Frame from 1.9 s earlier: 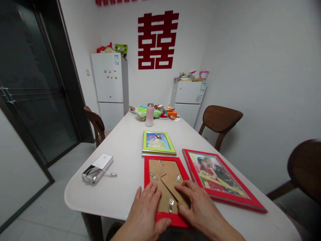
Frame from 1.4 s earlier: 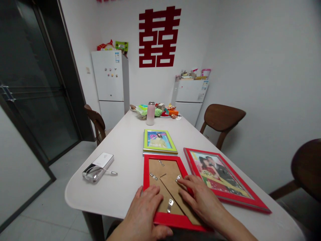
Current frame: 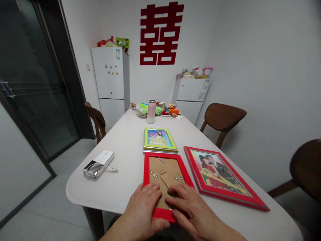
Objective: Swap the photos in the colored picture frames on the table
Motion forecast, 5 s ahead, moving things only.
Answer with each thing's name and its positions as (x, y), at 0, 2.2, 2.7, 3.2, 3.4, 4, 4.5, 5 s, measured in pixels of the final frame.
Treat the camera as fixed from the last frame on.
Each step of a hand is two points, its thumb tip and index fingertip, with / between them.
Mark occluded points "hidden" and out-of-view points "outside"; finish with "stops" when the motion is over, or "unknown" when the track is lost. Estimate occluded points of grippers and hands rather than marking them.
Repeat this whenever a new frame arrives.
red picture frame with purple photo: (168, 185) (195, 167) (223, 166) (222, 170) stops
lime green picture frame: (160, 139) (160, 139) (160, 139) (160, 139) (161, 138) (168, 156) (171, 186) (169, 187)
photo of woman in yellow dress with cream backing paper: (160, 139) (160, 139) (160, 139) (160, 139) (161, 138) (166, 154) hidden hidden
left hand: (169, 229)/(164, 194) (197, 176)/(175, 157) (209, 184)/(202, 166) (176, 159)/(172, 145) (163, 151)/(161, 144) (170, 171)/(167, 157) (155, 179)/(148, 160) (145, 187)/(141, 167)
right hand: (175, 208)/(164, 203) (206, 169)/(200, 160) (233, 161)/(226, 155) (216, 161)/(211, 153) (184, 166)/(181, 157) (185, 160)/(181, 152) (164, 223)/(152, 207) (152, 218)/(143, 208)

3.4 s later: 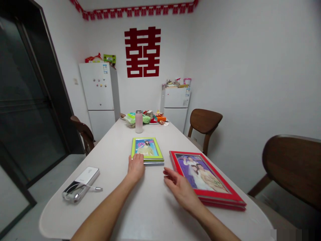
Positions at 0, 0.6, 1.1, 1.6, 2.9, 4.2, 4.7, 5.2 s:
lime green picture frame: (146, 149) (148, 169) (149, 201) stops
photo of woman in yellow dress with cream backing paper: (146, 149) (146, 167) hidden hidden hidden hidden hidden hidden
left hand: (148, 162)/(146, 155) (150, 184)/(148, 169) (133, 196)/(129, 175) (129, 205)/(126, 182) (128, 204)/(125, 183) (127, 205)/(126, 183) (128, 204)/(126, 183) (129, 202)/(126, 184)
right hand: (165, 176)/(164, 167) (163, 171)/(161, 163) outside/(130, 228) (133, 240)/(124, 230) (134, 196)/(136, 200) (143, 174)/(140, 174) (149, 226)/(146, 226) (156, 206)/(151, 194)

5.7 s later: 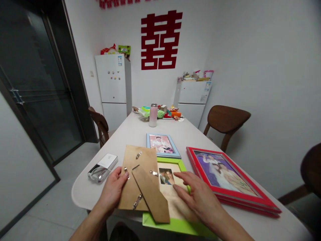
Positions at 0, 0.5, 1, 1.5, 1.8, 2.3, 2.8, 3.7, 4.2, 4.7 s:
lime green picture frame: (172, 191) (173, 192) (175, 189) (178, 189) (178, 189) (174, 191) stops
brown backing board of green frame: (140, 179) (127, 184) (126, 185) (123, 185) stops
photo of woman in yellow dress with cream backing paper: (172, 190) (172, 190) (173, 187) (172, 182) (159, 170) (146, 186) (147, 186) (157, 176) (161, 170) (179, 188)
left hand: (131, 173)/(133, 169) (119, 176)/(117, 168) (115, 177)/(114, 168) (178, 212)/(172, 177) (157, 191)/(159, 167) (127, 190)/(127, 174) (128, 190)/(126, 174) (151, 203)/(157, 173) (154, 178)/(155, 169) (157, 201)/(153, 178)
right hand: (176, 185)/(172, 175) (187, 184)/(181, 171) (190, 179)/(188, 161) (187, 174)/(189, 157) (191, 176)/(189, 160) (189, 183)/(185, 178) (167, 180)/(165, 170) (166, 167)/(162, 158) (174, 171)/(168, 167) (187, 176)/(179, 163)

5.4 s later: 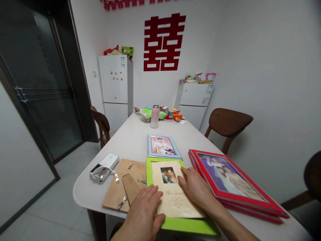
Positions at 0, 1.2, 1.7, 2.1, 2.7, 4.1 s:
brown backing board of green frame: (127, 185) (161, 185) (172, 189) (173, 189) (173, 190) (170, 187)
photo of woman in yellow dress with cream backing paper: (174, 188) (176, 176) hidden hidden hidden hidden
left hand: (158, 217)/(161, 194) (148, 211)/(146, 188) (164, 214)/(163, 199) outside/(166, 205) (166, 236)/(162, 212) (165, 236)/(161, 211)
right hand: (180, 175)/(180, 175) (179, 206)/(169, 188) (192, 215)/(179, 195) (188, 184)/(183, 184) (187, 186)/(183, 189) (159, 187)/(156, 191)

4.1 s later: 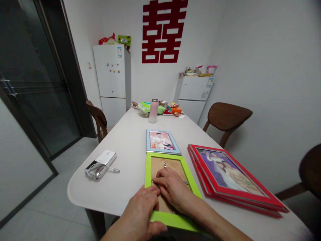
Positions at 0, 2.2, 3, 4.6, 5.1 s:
lime green picture frame: (171, 187) (231, 159) (229, 167) stops
photo of woman in yellow dress with cream backing paper: hidden (229, 157) (229, 166) stops
light blue picture frame: (162, 141) (162, 141) (162, 141) (159, 161) (154, 165)
left hand: (164, 235)/(161, 209) (236, 182)/(202, 155) (205, 164)/(197, 154) unknown
right hand: (158, 184)/(155, 188) (253, 162)/(240, 156) (256, 160)/(248, 155) (197, 173)/(196, 159) unknown

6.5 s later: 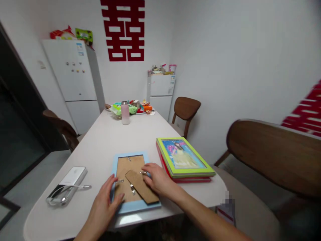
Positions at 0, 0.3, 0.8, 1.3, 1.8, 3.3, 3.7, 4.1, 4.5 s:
light blue picture frame: (134, 179) (136, 176) (135, 176) (131, 177) (131, 177) (135, 174) (138, 176) stops
brown backing board of blue frame: (134, 178) (135, 176) (134, 175) (131, 176) (132, 177) (136, 173) (122, 170) (99, 180) (99, 184)
left hand: (122, 193)/(119, 180) (124, 183)/(120, 171) (123, 184)/(117, 172) (120, 187)/(117, 173) (118, 190)/(116, 173) (122, 189)/(121, 171) (111, 172)/(116, 171) (90, 180)/(93, 183) (88, 183)/(89, 178)
right hand: (146, 177)/(141, 173) (147, 166)/(144, 168) (138, 186)/(135, 185) (137, 188)/(129, 186) (131, 189)/(127, 189) (141, 185)/(139, 174) (131, 178)/(128, 169) (152, 172)/(150, 164) (153, 169)/(152, 157)

